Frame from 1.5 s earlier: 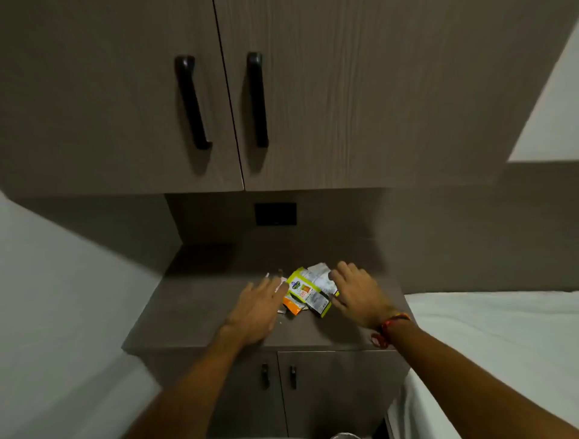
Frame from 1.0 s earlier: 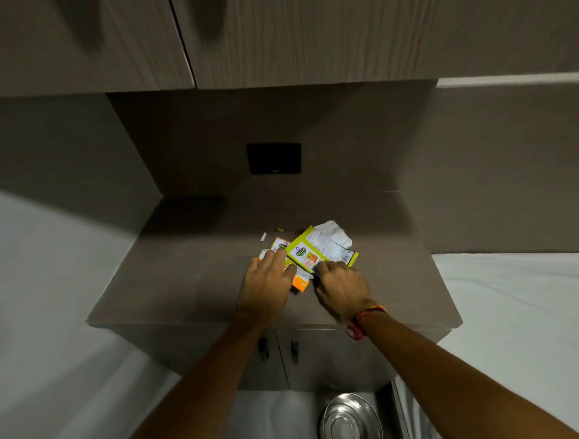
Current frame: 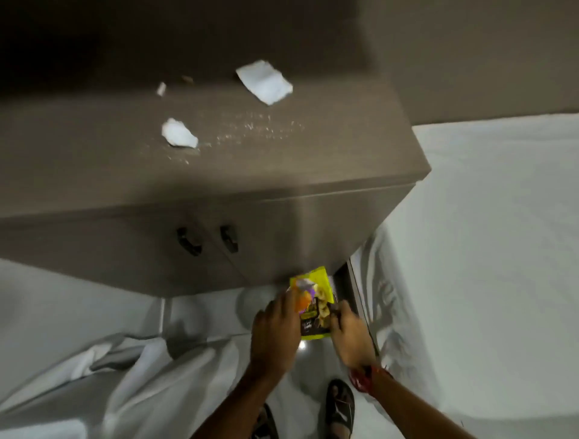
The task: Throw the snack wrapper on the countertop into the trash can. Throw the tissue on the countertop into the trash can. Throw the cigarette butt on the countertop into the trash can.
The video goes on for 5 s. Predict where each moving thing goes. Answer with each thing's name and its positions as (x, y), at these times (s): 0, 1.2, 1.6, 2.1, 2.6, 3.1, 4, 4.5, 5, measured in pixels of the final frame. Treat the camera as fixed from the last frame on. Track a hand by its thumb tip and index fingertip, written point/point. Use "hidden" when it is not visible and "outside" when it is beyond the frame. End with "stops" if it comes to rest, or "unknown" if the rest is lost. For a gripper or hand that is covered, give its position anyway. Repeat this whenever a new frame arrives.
flat white tissue: (264, 81) (264, 81) (253, 80) (258, 106) (325, 281) (322, 301) hidden hidden hidden
small crumpled white tissue: (179, 134) (179, 134) (191, 135) (221, 134) (297, 291) (294, 304) hidden hidden hidden
white cigarette butt: (161, 89) (161, 89) (161, 89) (161, 89) (161, 89) (161, 89) (161, 89) (161, 86) (188, 76)
brown cigarette butt: (187, 79) (187, 79) (187, 79) (187, 79) (187, 79) (187, 79) (187, 79) (198, 78) (212, 77)
left hand: (297, 314)/(295, 307) (253, 205)/(261, 202) (189, 136)/(179, 116) (219, 123)/(198, 92) (301, 295)/(299, 287) (297, 305)/(292, 296) (149, 84)/(155, 81) (164, 84)/(154, 83) (180, 79)/(186, 87)
right hand: (332, 313)/(332, 313) (301, 208)/(287, 206) (263, 86)/(258, 60) (274, 99)/(263, 88) (332, 284)/(330, 282) (333, 309)/(329, 298) (232, 90)/(224, 91) (181, 70)/(191, 64) (209, 79)/(207, 83)

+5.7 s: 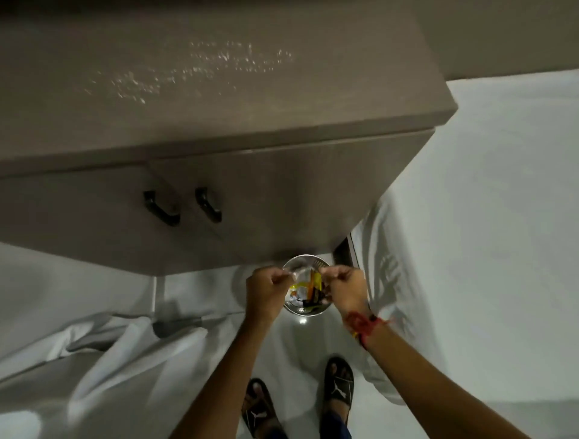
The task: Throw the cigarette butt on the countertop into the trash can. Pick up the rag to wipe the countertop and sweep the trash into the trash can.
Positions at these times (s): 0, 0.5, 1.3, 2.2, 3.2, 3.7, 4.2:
green rag: hidden hidden outside (227, 295) hidden hidden hidden
left hand: (294, 279)/(292, 284) (279, 293)/(283, 290) outside (234, 330)/(219, 299) unknown
right hand: (325, 275)/(320, 275) (328, 289)/(329, 292) outside (278, 326)/(283, 290) (309, 305)/(328, 324) unknown

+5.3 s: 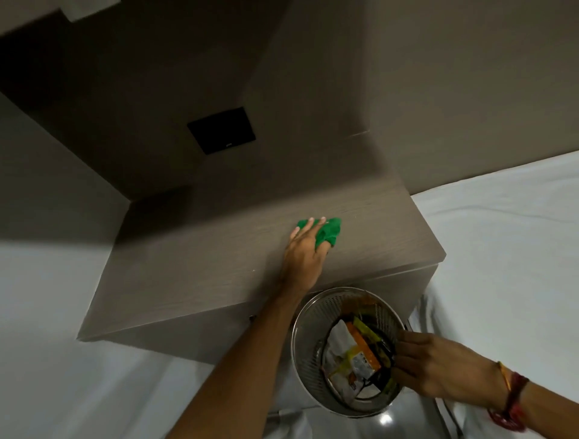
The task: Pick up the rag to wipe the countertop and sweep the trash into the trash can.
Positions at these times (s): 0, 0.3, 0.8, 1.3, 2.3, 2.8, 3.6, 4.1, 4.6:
green rag: (324, 232) (331, 257) (231, 259) (304, 260) (315, 334) (280, 407) (307, 405) outside outside
round metal trash can: (349, 351) (352, 354) (340, 354) (351, 352) (356, 365) (354, 373) (366, 377) stops
left hand: (323, 241)/(320, 218) (326, 263)/(332, 250) (232, 269)/(232, 260) (305, 270)/(299, 245) (314, 328)/(318, 339) (279, 409)/(275, 407) (310, 416)/(300, 399) outside outside
right hand: (389, 364)/(401, 371) (394, 366)/(396, 371) (383, 373)/(386, 377) (399, 371)/(398, 375) (396, 397)/(396, 401) (384, 424)/(381, 417) (327, 383)/(338, 398) (210, 416)/(196, 425) outside

